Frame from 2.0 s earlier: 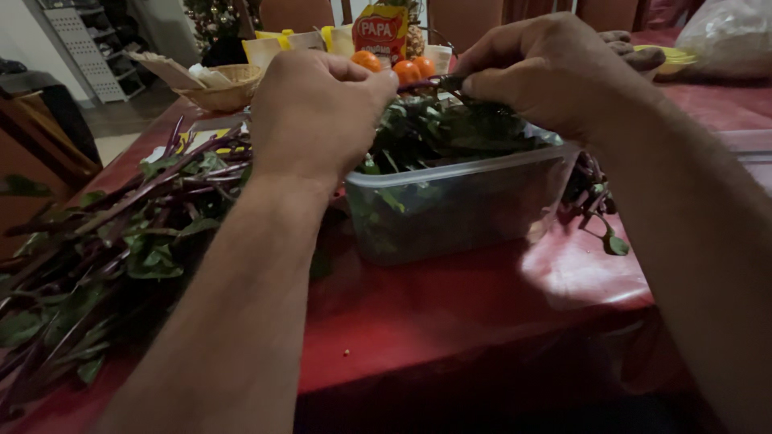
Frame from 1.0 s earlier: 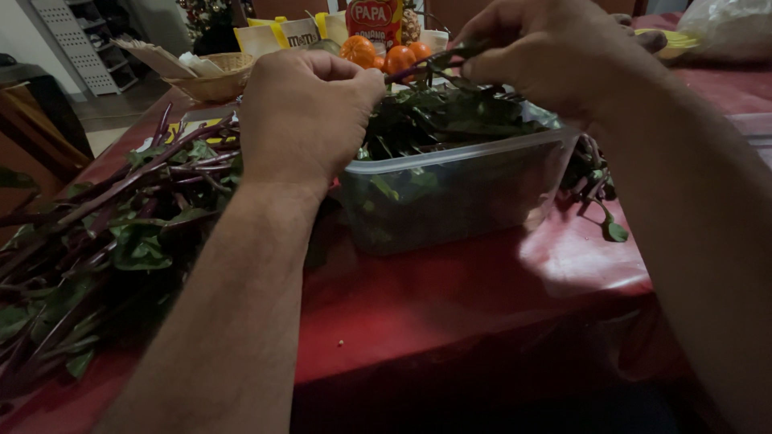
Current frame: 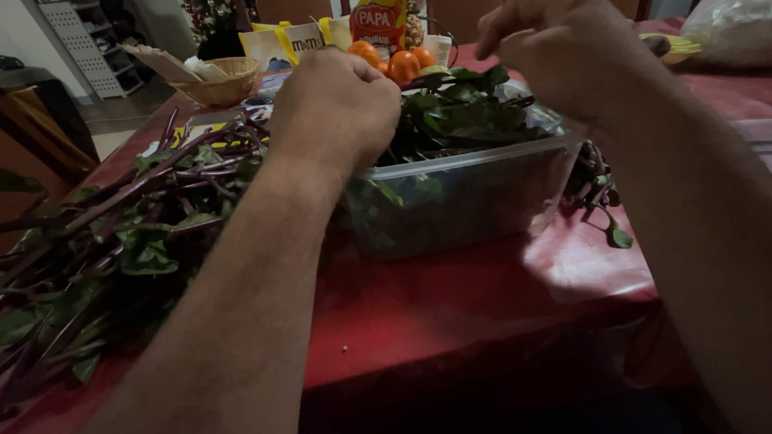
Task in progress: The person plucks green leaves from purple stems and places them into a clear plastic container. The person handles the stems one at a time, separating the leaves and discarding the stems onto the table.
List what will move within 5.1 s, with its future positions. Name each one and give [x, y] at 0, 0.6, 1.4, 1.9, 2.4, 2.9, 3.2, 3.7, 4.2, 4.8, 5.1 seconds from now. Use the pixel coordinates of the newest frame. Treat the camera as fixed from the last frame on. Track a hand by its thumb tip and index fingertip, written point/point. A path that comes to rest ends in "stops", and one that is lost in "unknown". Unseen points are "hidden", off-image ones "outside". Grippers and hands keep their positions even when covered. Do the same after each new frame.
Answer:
purple leafy stem: [428, 81] [435, 92] [438, 87] [435, 76] [432, 78] [437, 74] [392, 37] [379, 35] [399, 43] [409, 61] [413, 65]
left hand: [380, 93]/[386, 96] [410, 91]/[412, 91] [404, 86]/[405, 95] [389, 72]/[394, 86] [395, 72]/[399, 87] [398, 74]/[399, 83] [359, 52]/[363, 63] [344, 57]/[354, 63] [371, 59]/[377, 66] [377, 78]/[381, 76] [376, 85]/[381, 90]
right hand: [492, 50]/[474, 46] [458, 84]/[449, 69] [514, 35]/[505, 43] [478, 57]/[467, 46] [471, 83]/[461, 70] [486, 60]/[474, 64] [488, 42]/[476, 41] [453, 48]/[450, 38] [438, 34]/[436, 38] [438, 65]/[433, 58] [442, 64]/[434, 62]

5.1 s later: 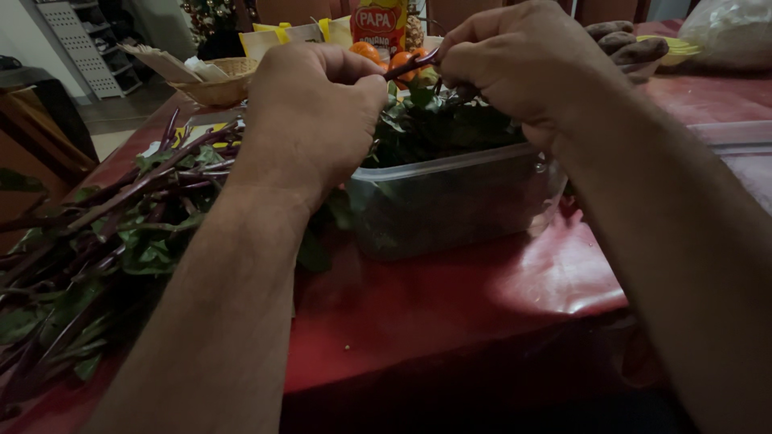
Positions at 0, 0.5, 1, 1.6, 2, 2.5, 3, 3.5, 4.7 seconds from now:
purple leafy stem: [411, 65] [402, 52] [415, 38] [424, 54] [310, 88] hidden hidden hidden hidden
purple leafy stem: hidden hidden hidden hidden hidden hidden hidden [612, 110] [598, 49]
left hand: [374, 86]/[380, 91] [371, 74]/[372, 80] [392, 61]/[397, 68] [401, 73]/[405, 77] [275, 110]/[285, 100] [321, 110]/[319, 105] [355, 66]/[362, 61] [391, 77]/[393, 79] [409, 75]/[406, 91]
right hand: [441, 65]/[433, 62] [465, 40]/[450, 41] [426, 64]/[415, 48] [440, 62]/[433, 72] [435, 75]/[425, 71] [587, 85]/[595, 76] [582, 139]/[587, 132] [574, 141]/[591, 156] [619, 23]/[614, 27]

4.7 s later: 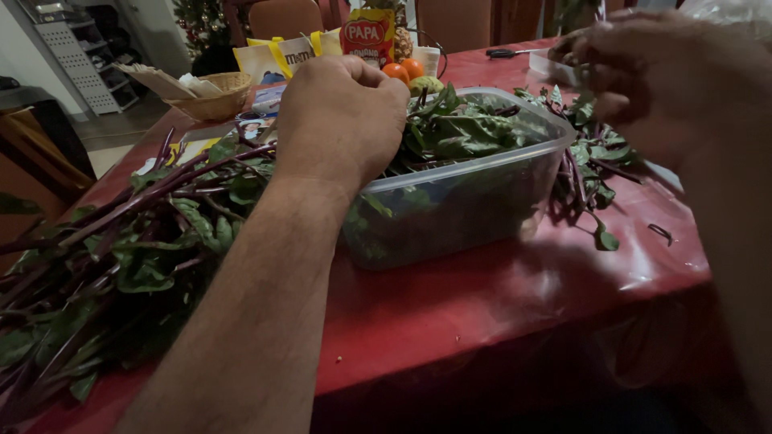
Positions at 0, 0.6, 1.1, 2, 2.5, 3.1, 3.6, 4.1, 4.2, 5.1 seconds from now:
purple leafy stem: [579, 54] [434, 50] [424, 54] [422, 49] [429, 42] [387, 27] [383, 25] [384, 31] stops
left hand: [395, 85]/[393, 100] [438, 83]/[423, 82] [413, 102]/[410, 84] [411, 97]/[408, 81] [408, 94]/[410, 82] [382, 56]/[386, 52] [385, 56]/[388, 57] [393, 56]/[393, 66] [395, 60]/[392, 72] [379, 68]/[379, 64]
right hand: [597, 29]/[593, 33] [436, 56]/[434, 48] [427, 65]/[426, 62] [441, 72]/[437, 58] [445, 66]/[432, 59] [469, 40]/[441, 40] [454, 59]/[424, 39] [408, 114]/[398, 88] [411, 112]/[395, 87] [442, 81]/[423, 82]

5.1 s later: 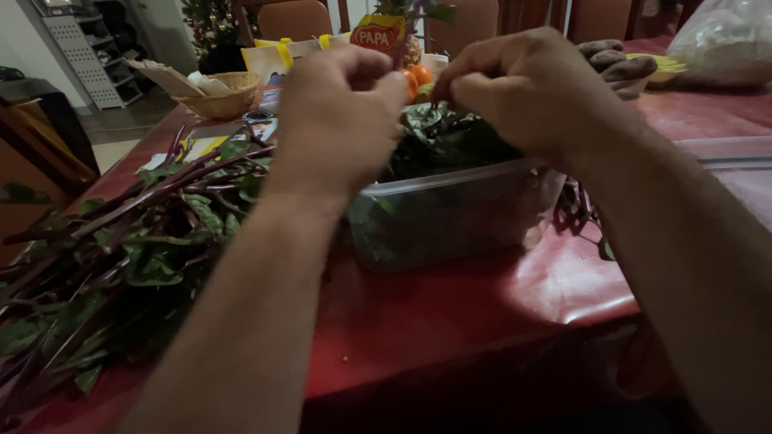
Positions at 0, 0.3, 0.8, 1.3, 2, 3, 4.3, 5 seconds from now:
purple leafy stem: [405, 42] [347, 35] [392, 60] [402, 44] [412, 69] [385, 50] [392, 51] [383, 72]
left hand: [395, 75]/[394, 71] [327, 87]/[335, 91] [374, 110]/[379, 115] [401, 55]/[392, 76] [403, 68]/[397, 93] [356, 70]/[354, 66] [361, 65]/[362, 72] [363, 75]/[359, 71]
right hand: [455, 89]/[436, 89] [472, 52]/[459, 45] [417, 59]/[421, 31] [411, 69]/[407, 50] [427, 80]/[417, 75] [421, 76]/[419, 56] [462, 51]/[456, 50] [406, 78]/[397, 65]

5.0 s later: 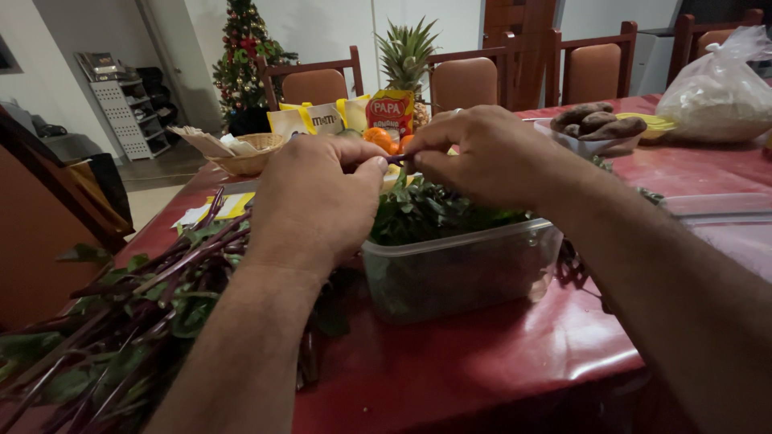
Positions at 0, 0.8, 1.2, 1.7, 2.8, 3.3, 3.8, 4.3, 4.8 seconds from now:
left hand: [382, 163]/[378, 158] [349, 162]/[336, 137] [373, 175]/[376, 165] [365, 181]/[366, 174] [415, 156]/[419, 147] [423, 191]/[405, 171] [432, 190]/[416, 180] [411, 179]/[413, 185] [401, 168]/[402, 174]
right hand: [417, 162]/[409, 149] [455, 152]/[447, 142] [505, 148]/[495, 150] [498, 155]/[488, 157] [427, 238]/[414, 199] [459, 201]/[446, 162] [464, 197]/[454, 184] [534, 190]/[540, 191] [552, 188]/[565, 187]

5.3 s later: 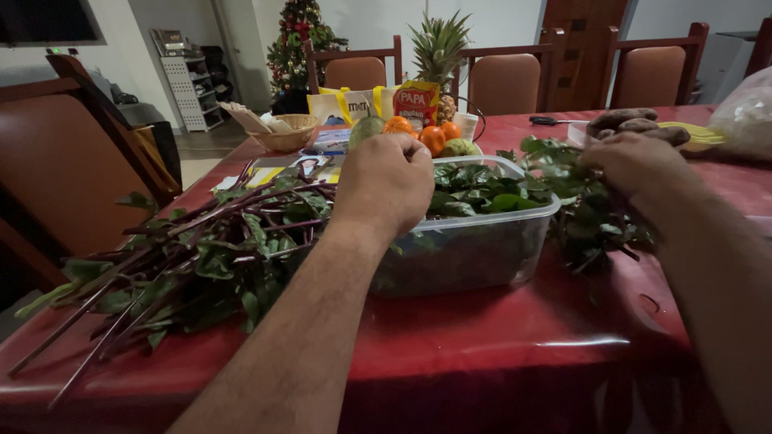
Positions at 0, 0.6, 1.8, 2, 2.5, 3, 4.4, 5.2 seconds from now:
purple stem with large leaves: [573, 169] [597, 113] [455, 69] [447, 66] [461, 70] [473, 93] [431, 82] [457, 95]
left hand: [421, 149]/[423, 158] [419, 151]/[423, 164] [428, 132]/[437, 134] [411, 125]/[410, 131] [414, 125]/[415, 119] [424, 138]/[425, 134] [400, 127]/[397, 137] [419, 139]/[410, 135]
right hand: [580, 155]/[581, 158] [609, 105]/[603, 109] [510, 62]/[487, 69] [501, 45]/[474, 59] [456, 101]/[443, 110] [476, 122]/[473, 127] [454, 91]/[439, 47] [441, 144]/[430, 144]

